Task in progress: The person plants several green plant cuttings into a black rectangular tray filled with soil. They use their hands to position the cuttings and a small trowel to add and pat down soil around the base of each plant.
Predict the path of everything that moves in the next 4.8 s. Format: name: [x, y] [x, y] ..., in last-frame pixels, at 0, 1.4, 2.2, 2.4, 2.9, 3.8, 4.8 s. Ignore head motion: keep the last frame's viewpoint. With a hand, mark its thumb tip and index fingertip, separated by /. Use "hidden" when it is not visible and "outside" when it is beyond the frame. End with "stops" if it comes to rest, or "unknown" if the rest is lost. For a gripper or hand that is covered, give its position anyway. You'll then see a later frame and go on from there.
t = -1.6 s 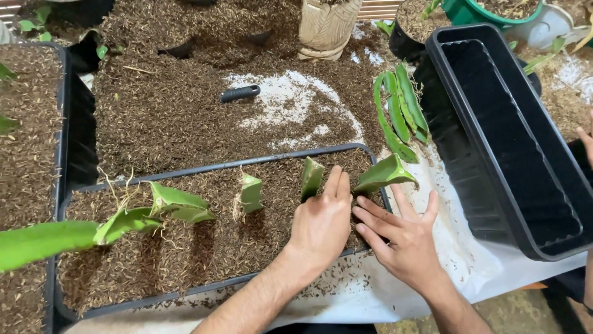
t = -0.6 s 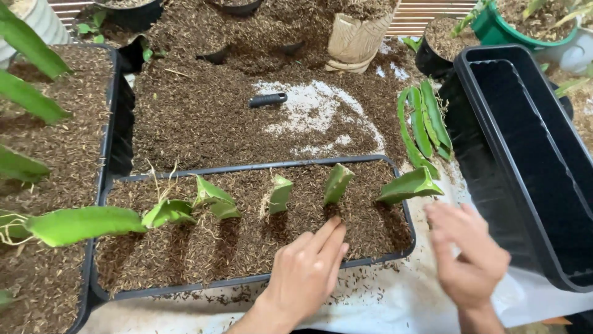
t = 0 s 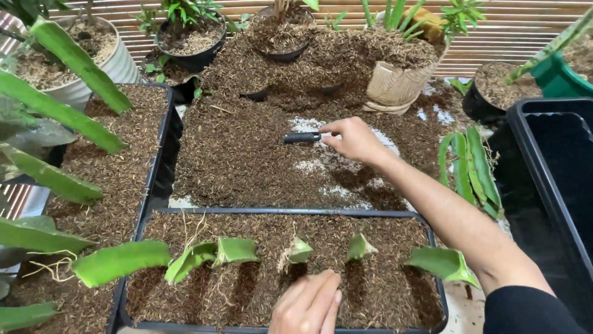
small dark garden trowel with black handle: [292, 138] [408, 211] [425, 221] [409, 214] [358, 212] [431, 220] [372, 217]
left hand: [338, 294]/[339, 278] [337, 276]/[323, 231] [337, 266]/[334, 218] [336, 287]/[326, 238] [328, 312]/[324, 271] [328, 305]/[327, 266] [333, 305]/[332, 267]
right hand: [321, 140]/[317, 131] [445, 215]/[435, 205] [462, 227]/[450, 214] [445, 218]/[432, 209] [397, 208]/[388, 199] [479, 233]/[457, 209] [417, 223]/[395, 204]

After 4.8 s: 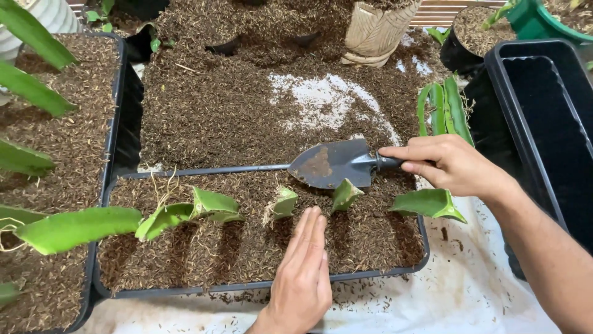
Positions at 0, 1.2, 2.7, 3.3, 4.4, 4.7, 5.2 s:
small dark garden trowel with black handle: [359, 163] [384, 168] [469, 175] [403, 266] [383, 283] [375, 272] [340, 261]
left hand: [323, 255]/[321, 218] [325, 253]/[326, 218] [334, 257]/[337, 233] [318, 253]/[328, 228] [302, 277]/[304, 250] [290, 280]/[292, 254] [256, 280]/[258, 258]
right hand: [403, 169]/[380, 152] [432, 170]/[403, 158] [513, 206]/[499, 182] [427, 324]/[424, 289] outside/[409, 302] [415, 328]/[398, 286] [392, 304]/[368, 269]

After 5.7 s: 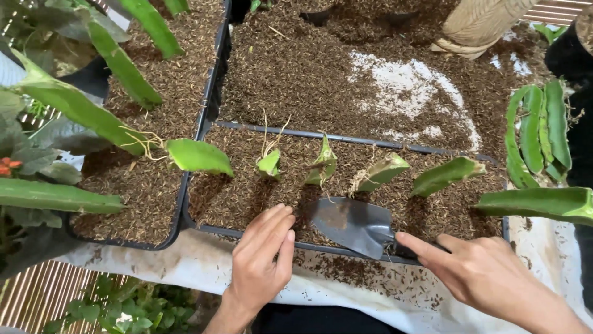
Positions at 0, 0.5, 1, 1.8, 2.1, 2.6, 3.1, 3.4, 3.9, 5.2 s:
small dark garden trowel with black handle: [373, 230] [346, 221] [321, 215] [255, 210] [286, 212] [333, 214] [381, 228] [380, 232] [353, 229] [386, 243]
left hand: [291, 230]/[296, 218] [274, 226]/[276, 213] [256, 227]/[253, 209] [244, 254]/[233, 222] [254, 248]/[249, 219] [273, 245]/[268, 220] [275, 244]/[271, 220] [279, 243]/[275, 220] [279, 242]/[275, 219] [407, 281]/[397, 273]
right hand: [428, 263]/[401, 230] [400, 247]/[374, 220] [373, 244]/[347, 215] [305, 233]/[277, 208] [339, 235]/[311, 208] [383, 241]/[359, 213] [444, 253]/[412, 223] [442, 255]/[406, 231] [408, 245]/[380, 224] [385, 283]/[403, 256]

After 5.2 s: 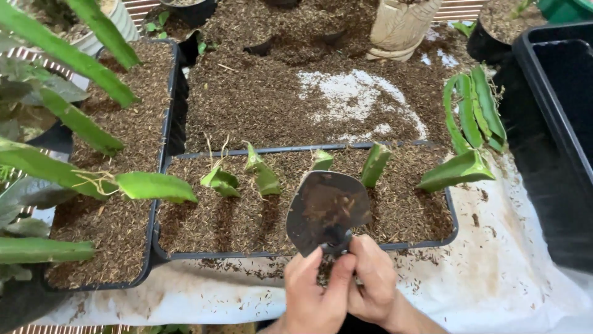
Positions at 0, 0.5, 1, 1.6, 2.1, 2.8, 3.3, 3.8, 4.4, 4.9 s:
small dark garden trowel with black handle: [334, 232] [317, 226] [329, 225] [365, 216] [357, 219] [446, 248] [313, 241] [340, 223] [377, 204] [402, 198]
black rectangular tray of soil with six green cuttings: [306, 200] [306, 200] [306, 200] [306, 200] [306, 200] [306, 200] [303, 201] [312, 189] [305, 194] [305, 194]
left hand: [349, 259]/[348, 256] [293, 238]/[295, 209] [307, 232]/[298, 224] [346, 222]/[335, 217] [338, 230]/[326, 221] [413, 281]/[411, 249] [291, 259]/[287, 240] [315, 241]/[312, 224] [351, 216]/[348, 204] [363, 213]/[378, 194]
right hand: [343, 270]/[352, 240] [440, 223]/[436, 211] [466, 213]/[462, 203] [467, 211]/[461, 201] [462, 225]/[458, 214] [433, 265]/[415, 275] [357, 257]/[370, 255] [387, 226]/[386, 225] [477, 210]/[470, 200] [482, 206]/[472, 195]

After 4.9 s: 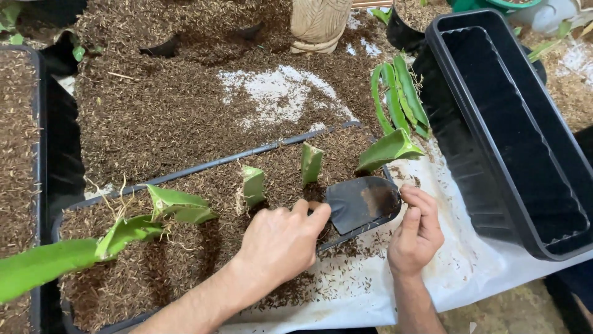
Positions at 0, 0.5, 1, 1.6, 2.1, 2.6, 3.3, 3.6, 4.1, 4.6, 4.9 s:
small dark garden trowel with black handle: [341, 208] [314, 216] [280, 227] [319, 250] [447, 163] [396, 160] [390, 158] [387, 158] [381, 157] stops
black rectangular tray of soil with six green cuttings: [236, 230] [236, 230] [236, 230] [236, 230] [236, 230] [236, 230] [245, 215] [244, 211] [231, 207] [237, 202] [230, 200]
left hand: [304, 231]/[316, 207] [293, 232]/[284, 231] [257, 243]/[249, 241] [293, 285]/[288, 258] [263, 281]/[265, 263] [247, 261]/[250, 249] [230, 249]/[223, 240] [218, 231]/[210, 216] [187, 212]/[169, 180] [224, 200]/[181, 172] [212, 186]/[175, 151]
right hand: [414, 206]/[405, 194] [406, 202]/[398, 190] [390, 198]/[383, 187] [316, 289]/[311, 258] [436, 178]/[438, 178] [388, 167]/[401, 171] [337, 131]/[327, 131] [347, 144]/[338, 137] [333, 166]/[320, 157] [262, 158]/[246, 139] [269, 164]/[256, 138]

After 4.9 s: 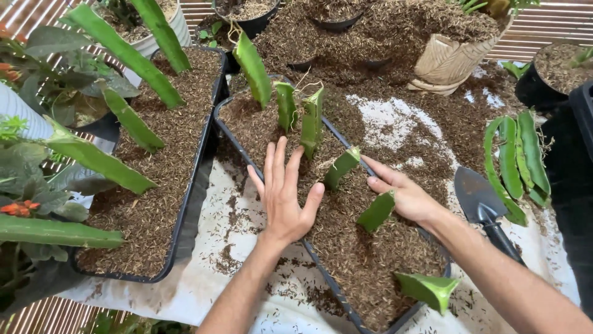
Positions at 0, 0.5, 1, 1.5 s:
black rectangular tray of soil with six green cuttings: [334, 199] [310, 203] [267, 200] [259, 199]
left hand: [322, 183]/[303, 147] [285, 218]/[254, 190] [238, 203]/[235, 177] [250, 203]/[241, 171]
right hand: [370, 181]/[362, 156] [346, 198]/[349, 166] [310, 203]/[319, 173] [300, 208]/[314, 179]

